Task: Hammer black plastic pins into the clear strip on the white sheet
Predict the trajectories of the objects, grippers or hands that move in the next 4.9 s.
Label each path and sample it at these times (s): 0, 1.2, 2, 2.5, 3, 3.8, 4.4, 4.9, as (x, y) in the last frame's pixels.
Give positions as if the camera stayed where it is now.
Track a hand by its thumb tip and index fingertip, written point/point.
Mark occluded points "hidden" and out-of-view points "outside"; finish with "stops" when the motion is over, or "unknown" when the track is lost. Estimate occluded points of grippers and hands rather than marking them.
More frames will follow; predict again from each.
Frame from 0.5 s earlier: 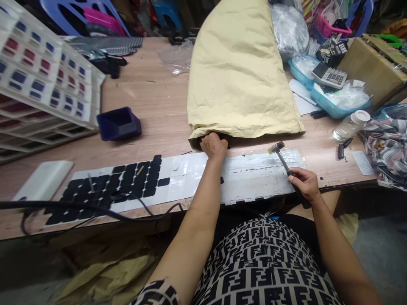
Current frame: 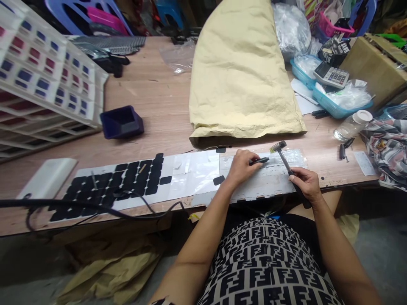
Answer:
small hammer with black grip: (291, 173) (288, 176) (292, 173) (290, 172) (291, 173) (289, 175) (283, 177) (292, 169)
black plastic pin: hidden hidden hidden hidden hidden (259, 161) (257, 160) (273, 208)
left hand: (260, 164)/(259, 162) (266, 163)/(266, 159) (269, 211)/(269, 206) (230, 130)/(227, 131) (236, 140)/(229, 141) (261, 164)/(261, 160) (262, 164)/(261, 160) (269, 208)/(271, 202)
right hand: (290, 177)/(288, 171) (287, 180)/(286, 174) (292, 176)/(291, 171) (290, 177)/(289, 171) (290, 178)/(289, 171) (288, 179)/(287, 173) (283, 181)/(280, 175) (292, 172)/(290, 167)

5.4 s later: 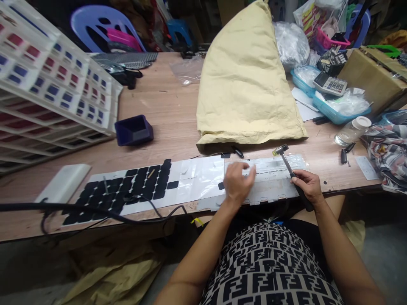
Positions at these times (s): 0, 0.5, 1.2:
black plastic pin: (238, 153) (262, 161) (266, 164)
left hand: (253, 166)/(252, 169) (259, 164)/(257, 162) (268, 167)/(267, 162)

